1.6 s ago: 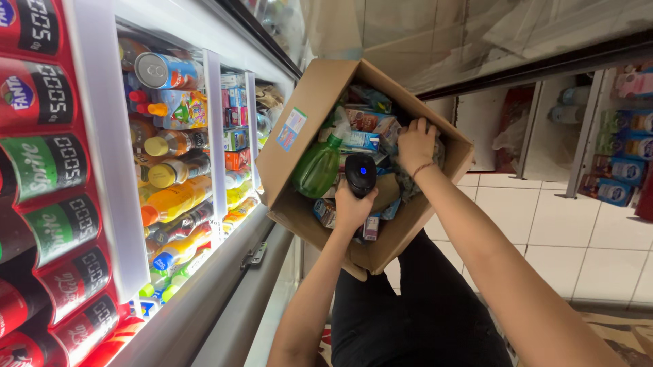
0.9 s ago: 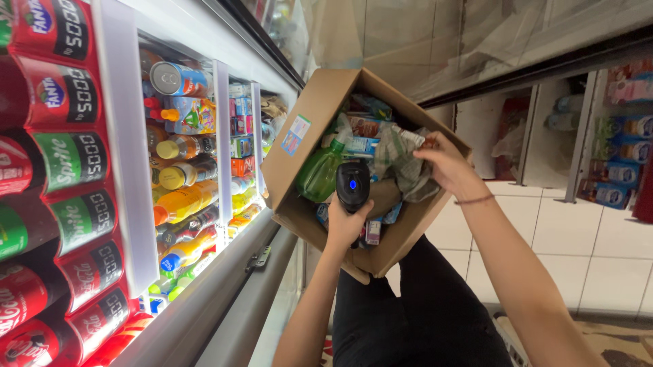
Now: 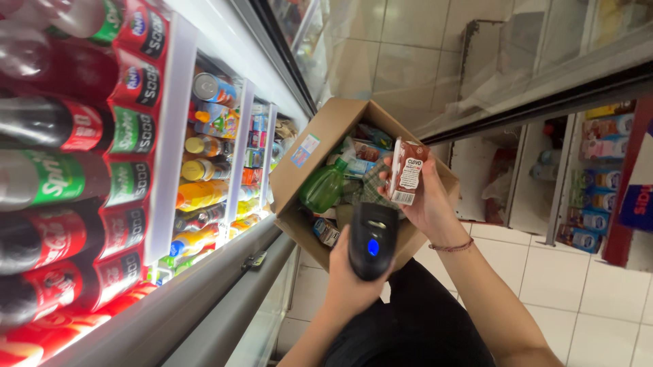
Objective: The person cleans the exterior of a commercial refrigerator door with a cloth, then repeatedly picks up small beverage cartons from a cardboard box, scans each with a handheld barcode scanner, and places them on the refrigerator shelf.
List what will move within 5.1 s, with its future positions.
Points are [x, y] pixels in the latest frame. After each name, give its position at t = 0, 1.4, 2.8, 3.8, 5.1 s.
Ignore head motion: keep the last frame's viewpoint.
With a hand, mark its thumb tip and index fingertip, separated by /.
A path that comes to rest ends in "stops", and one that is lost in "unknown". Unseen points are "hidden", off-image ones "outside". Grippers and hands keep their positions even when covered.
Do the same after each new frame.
black handheld barcode scanner: [372, 241] outside [200, 290] [335, 205] [339, 219]
green checked cloth: [371, 188] [371, 188] [371, 188] [381, 156] [371, 156]
brown Clevo milk carton: [406, 171] outside outside stops
blue Frisian Flag plain milk carton: hidden hidden hidden [381, 221] [361, 205]
folded brown rag: [346, 215] [346, 215] [346, 215] [346, 215] [389, 179]
left hand: [391, 258]/[376, 232] outside [232, 283]/[187, 271] [350, 219]/[343, 220] [351, 232]/[344, 226]
right hand: [434, 157]/[404, 147] outside [154, 200]/[121, 172] [389, 169]/[400, 153] [370, 215]/[362, 196]

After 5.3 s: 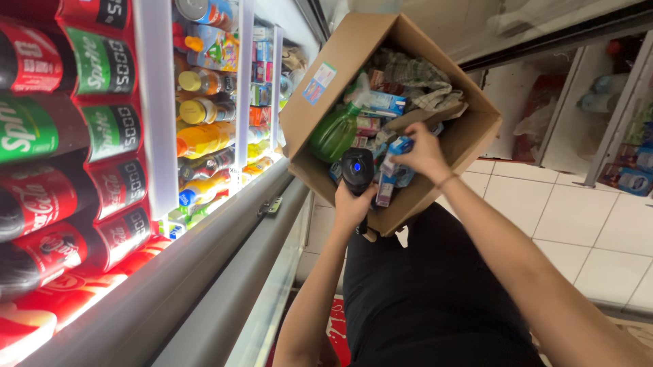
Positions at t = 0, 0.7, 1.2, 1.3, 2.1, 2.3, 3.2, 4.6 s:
black handheld barcode scanner: [357, 169] [419, 280] [405, 315] [397, 325] hidden hidden hidden [346, 251]
blue Frisian Flag plain milk carton: [397, 155] [426, 156] [415, 163] [406, 175] hidden hidden hidden hidden
blue and pink Frisian Flag strawberry milk carton: [385, 191] [385, 191] [385, 191] [385, 191] hidden hidden hidden [393, 206]
left hand: [375, 187]/[365, 179] [427, 311]/[419, 267] [410, 351]/[392, 302] [402, 362]/[383, 311] unknown
right hand: [394, 159]/[403, 134] [454, 136]/[430, 101] [426, 152]/[437, 99] [416, 155]/[412, 105] unknown

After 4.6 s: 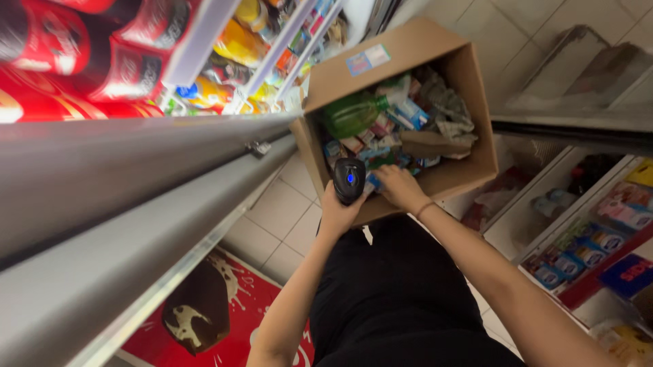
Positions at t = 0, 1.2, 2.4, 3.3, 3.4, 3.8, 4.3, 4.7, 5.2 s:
black handheld barcode scanner: [349, 179] [341, 195] [394, 242] [328, 248] [272, 238] outside outside outside outside
blue and pink Frisian Flag strawberry milk carton: [374, 180] [387, 166] [470, 154] [375, 71] outside hidden hidden hidden hidden
left hand: [365, 193]/[350, 182] [366, 209]/[359, 193] [395, 272]/[401, 240] [360, 250]/[310, 174] [325, 222]/[234, 140] unknown
right hand: [383, 189]/[375, 175] [405, 163]/[402, 137] [481, 158]/[471, 102] [366, 126]/outside [319, 63]/outside unknown

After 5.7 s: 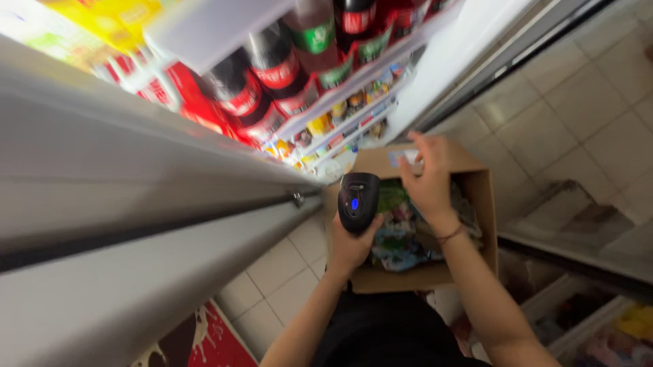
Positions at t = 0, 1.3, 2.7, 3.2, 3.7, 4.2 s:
black handheld barcode scanner: [358, 202] [361, 245] [440, 296] [424, 275] [408, 258] [421, 257]
pink and yellow Dancow milk carton: hidden [391, 227] [484, 243] [463, 247] [451, 243] [471, 160]
left hand: [381, 215]/[370, 205] [377, 261]/[368, 253] [439, 323]/[448, 285] [442, 315]/[450, 235] [420, 302]/[437, 223] [439, 248]/[441, 197]
right hand: [401, 159]/[409, 139] [406, 225]/[394, 221] [477, 255]/[502, 236] [449, 255]/[490, 250] [476, 243]/[486, 228] [464, 178]/[514, 121]

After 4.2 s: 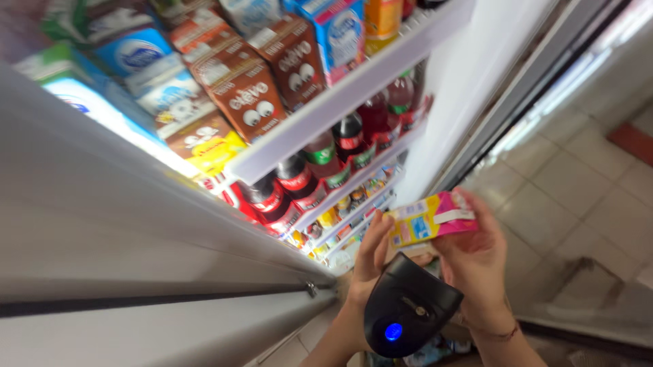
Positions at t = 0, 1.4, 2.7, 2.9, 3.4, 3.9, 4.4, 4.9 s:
black handheld barcode scanner: [408, 306] [290, 199] [360, 309] [359, 320] [361, 336] [370, 335] [423, 354] [425, 343]
pink and yellow Dancow milk carton: [433, 217] [309, 79] hidden hidden hidden hidden hidden hidden
blue and brown Frisian Flag chocolate milk carton: [364, 295] [364, 295] [364, 295] [364, 295] [367, 298] [404, 299] [467, 286] [474, 278]
left hand: [424, 296]/[413, 248] [329, 189]/[293, 158] [378, 319]/[373, 316] [377, 330]/[369, 325] [380, 346]/[374, 349] [388, 358]/[382, 356] outside/[432, 354] outside/[434, 345]
right hand: [432, 233]/[459, 185] [300, 100]/[305, 45] [398, 276]/[396, 266] [393, 311]/[392, 301] [365, 311]/[380, 303] [412, 309]/[404, 295] [468, 300]/[460, 271] [474, 291]/[469, 262]

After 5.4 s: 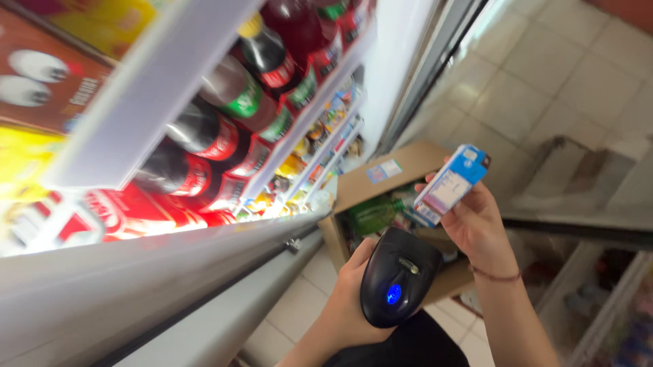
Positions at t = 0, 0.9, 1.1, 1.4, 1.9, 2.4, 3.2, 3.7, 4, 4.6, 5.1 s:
black handheld barcode scanner: [398, 277] [105, 215] [95, 214] [92, 220] [102, 220] [109, 221] [116, 223] [126, 215] [128, 213] [165, 230] [336, 246]
blue and brown Frisian Flag chocolate milk carton: [451, 185] outside outside outside outside outside hidden hidden hidden hidden hidden
left hand: [412, 312]/[409, 271] [148, 188]/outside [152, 192]/[43, 141] [159, 194]/[54, 153] [162, 199]/[78, 161] [170, 199]/[92, 161] [168, 198]/[91, 157] [169, 192]/[117, 162] [170, 191]/[121, 158] [210, 211]/[141, 180] [359, 257]/[336, 238]
right hand: [453, 199]/[447, 160] [72, 85]/outside [52, 69]/outside [7, 50]/outside outside outside unknown

